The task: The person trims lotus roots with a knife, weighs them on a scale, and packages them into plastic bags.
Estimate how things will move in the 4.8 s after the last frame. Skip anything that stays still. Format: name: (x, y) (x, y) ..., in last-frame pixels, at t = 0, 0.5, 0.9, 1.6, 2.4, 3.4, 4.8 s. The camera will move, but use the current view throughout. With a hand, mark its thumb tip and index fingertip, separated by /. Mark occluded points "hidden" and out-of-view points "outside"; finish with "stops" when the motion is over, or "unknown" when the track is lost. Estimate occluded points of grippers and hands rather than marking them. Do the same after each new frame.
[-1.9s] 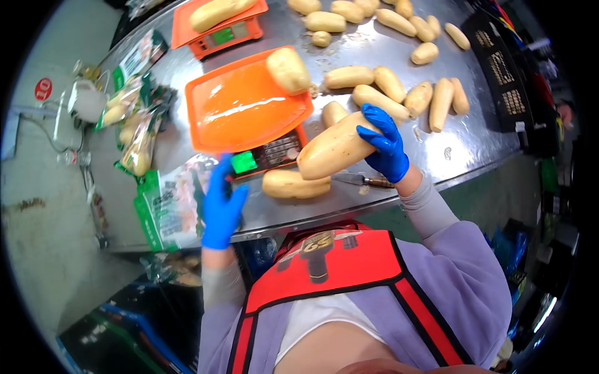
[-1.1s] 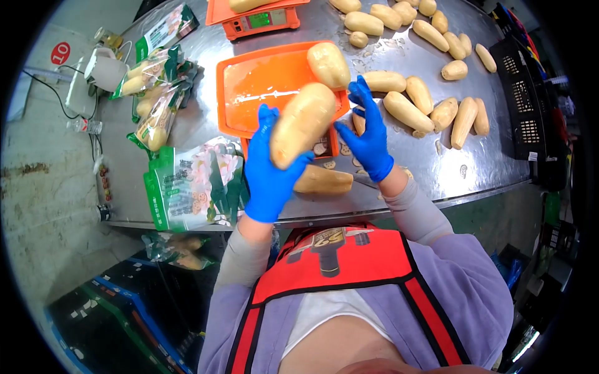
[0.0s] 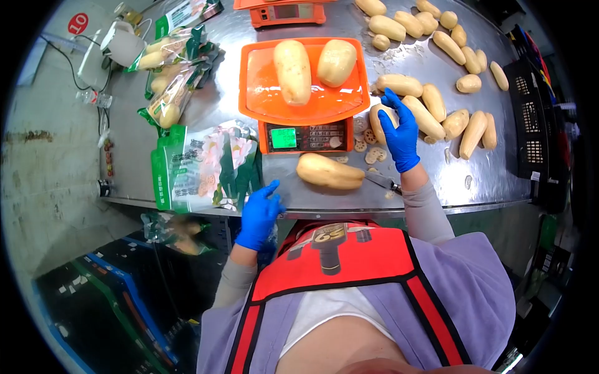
long peeled lotus root: (292, 72) (289, 70) (238, 133) (231, 175) (262, 169) (235, 152) (221, 152)
green and clear printed plastic bag: (208, 169) (204, 169) (203, 170) (192, 176) (216, 166) (221, 164) (221, 165)
left hand: (282, 201)/(280, 187) (232, 180)/(220, 171) (228, 188)/(225, 188) (216, 188)/(213, 185) (249, 182)/(249, 185) (251, 187)/(241, 181) (210, 178)/(213, 173)
right hand: (380, 113)/(386, 92) (285, 100)/(302, 61) (273, 139)/(254, 115) (256, 187)/(241, 155) (269, 189)/(261, 160) (249, 169)/(245, 164) (238, 154)/(228, 157)

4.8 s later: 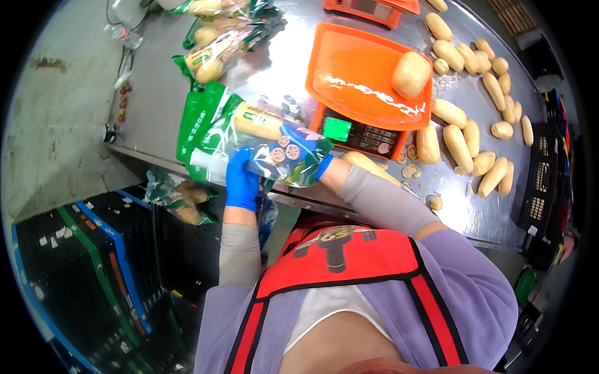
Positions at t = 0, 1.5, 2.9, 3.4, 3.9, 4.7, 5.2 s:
short pale lotus root: (428, 143) (444, 152) stops
small round lotus root: (440, 66) (440, 66) (440, 66) (442, 65) (435, 81) (426, 84) (426, 84)
medium oblong lotus root: (448, 55) (448, 55) (448, 55) (448, 55) (448, 55) (474, 94) (479, 111)
left hand: (247, 150)/(251, 145) (199, 166)/(214, 173) (205, 160)/(214, 155) (202, 179)/(209, 175) (206, 171)/(214, 169) (211, 166)/(218, 165) (204, 170)/(213, 168)
right hand: (283, 132)/(270, 132) (439, 166)/(452, 149) (475, 129)/(483, 120) (439, 70)/(445, 60) (440, 70)/(435, 72) (471, 104)/(479, 94) (481, 131)/(489, 126)

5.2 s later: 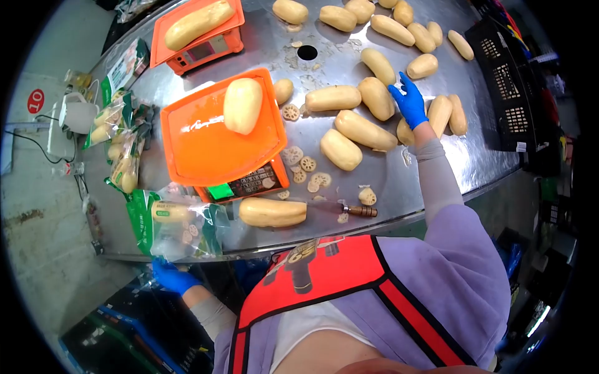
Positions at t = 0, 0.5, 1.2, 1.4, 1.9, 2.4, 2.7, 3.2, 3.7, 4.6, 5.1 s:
stout ridged lotus root: (242, 106) (242, 106) (239, 122) (245, 130) (222, 176) (235, 135) stops
short pale lotus root: (341, 150) (341, 150) (341, 150) (341, 150) (341, 150) (341, 150) (340, 146) (317, 189) (283, 217) (214, 233) (188, 235)
left hand: (153, 261)/(158, 257) (145, 257)/(144, 255) (149, 267)/(148, 263) (145, 266)/(143, 261) (203, 210)/(188, 184) (215, 210)/(201, 184) (227, 209)/(214, 185) (257, 213)/(242, 184) (282, 242)/(265, 198) (197, 248)/(201, 248) (186, 250)/(191, 251)
right hand: (388, 87)/(401, 74) (244, 125)/(259, 90) (260, 110)/(217, 121) (268, 118)/(222, 126) (225, 203)/(218, 160) (310, 162)/(323, 133) (342, 163)/(354, 141) (345, 174)/(322, 178) (306, 201)/(294, 192) (221, 241)/(218, 218) (200, 241)/(195, 223)

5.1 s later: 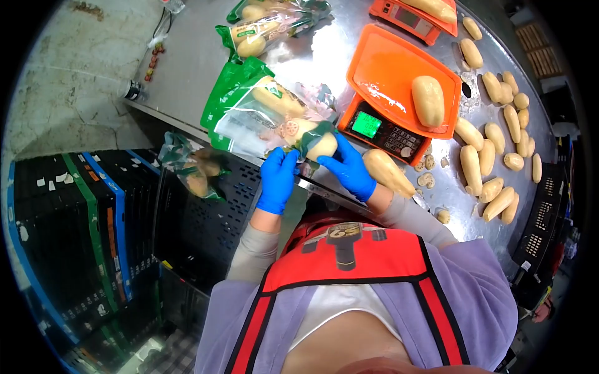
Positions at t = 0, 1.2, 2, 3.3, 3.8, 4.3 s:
long peeled lotus root: (278, 98) (278, 98) (278, 98) (215, 39) hidden hidden
short pale lotus root: (312, 139) (302, 131) (272, 125) (199, 45) (222, 14) (221, 24)
green and clear printed plastic bag: (269, 117) (282, 118) (283, 122) (223, 41) (239, 15) (232, 17)
left hand: (295, 152)/(298, 157) (297, 152)/(300, 149) (295, 146)/(300, 150) (205, 52)/(211, 47) (220, 17)/(229, 17) (226, 48)/(234, 61)
right hand: (324, 154)/(324, 134) (314, 151)/(315, 137) (317, 162)/(315, 157) (419, 157)/(419, 143) (434, 181)/(440, 170) (486, 168)/(497, 166)

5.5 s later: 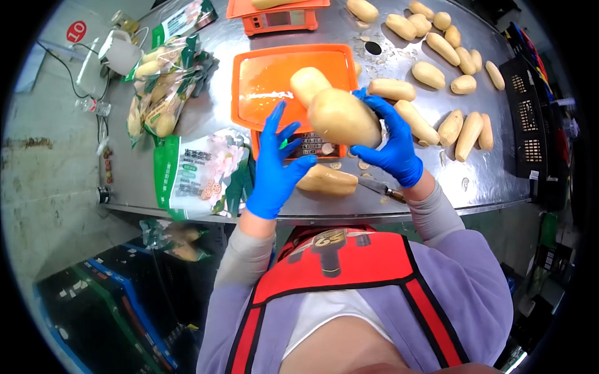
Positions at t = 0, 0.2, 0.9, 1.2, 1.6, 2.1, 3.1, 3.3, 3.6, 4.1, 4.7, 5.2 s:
plump tapered lotus root: (344, 119) (318, 132) (305, 144) (351, 69) (337, 72) (337, 72) (366, 66) (430, 89) (431, 104) stops
medium oblong lotus root: (429, 75) (429, 75) (429, 75) (429, 75) (429, 75) (429, 75) (429, 75) (429, 75) (429, 75) (425, 71) (417, 64) (321, 67)
left hand: (314, 153)/(285, 111) (283, 132)/(293, 107) (266, 136)/(284, 116) (281, 153)/(288, 149) (299, 209)/(296, 196) (255, 203)/(246, 191) (226, 194)/(221, 190) stops
right hand: (353, 151)/(366, 97) (333, 168)/(347, 104) (317, 175)/(326, 118) (349, 89)/(367, 60) (384, 71)/(376, 57) (385, 96)/(392, 80) (379, 75)/(387, 62) (435, 96)/(442, 91) (437, 109)/(444, 103) (424, 81)/(428, 57) (434, 67)/(417, 55) (334, 64)/(338, 41)

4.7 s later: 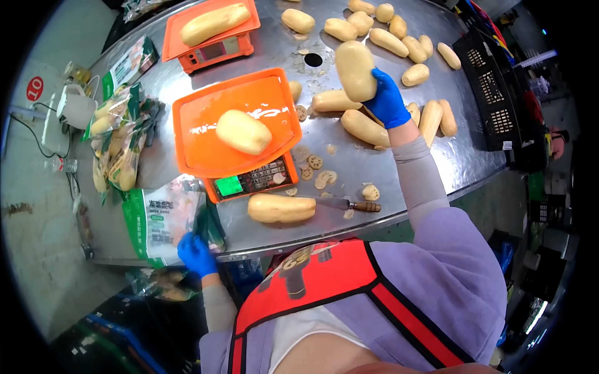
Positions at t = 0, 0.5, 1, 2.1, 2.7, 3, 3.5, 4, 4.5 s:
medium oblong lotus root: (356, 71) (252, 101) (249, 105) (192, 235) (202, 228) (188, 229) (171, 225) (160, 214) (160, 215)
green and clear printed plastic bag: (172, 220) (169, 227) (163, 231) (155, 237) (151, 250) (161, 254) (170, 236) (159, 231) (171, 229)
left hand: (195, 238)/(190, 234) (198, 238)/(191, 234) (208, 239)/(192, 234) (177, 235)/(178, 235) (201, 241)/(198, 238) (230, 248)/(227, 243) (185, 245)/(190, 245) (180, 240)/(186, 242) (174, 243)/(185, 245)
right hand: (374, 70)/(355, 61) (264, 95)/(267, 68) (280, 122)/(274, 91) (208, 243)/(195, 216) (211, 224)/(204, 219) (206, 231)/(196, 225) (192, 248)/(181, 230) (179, 219)/(176, 221) (221, 183)/(217, 165)

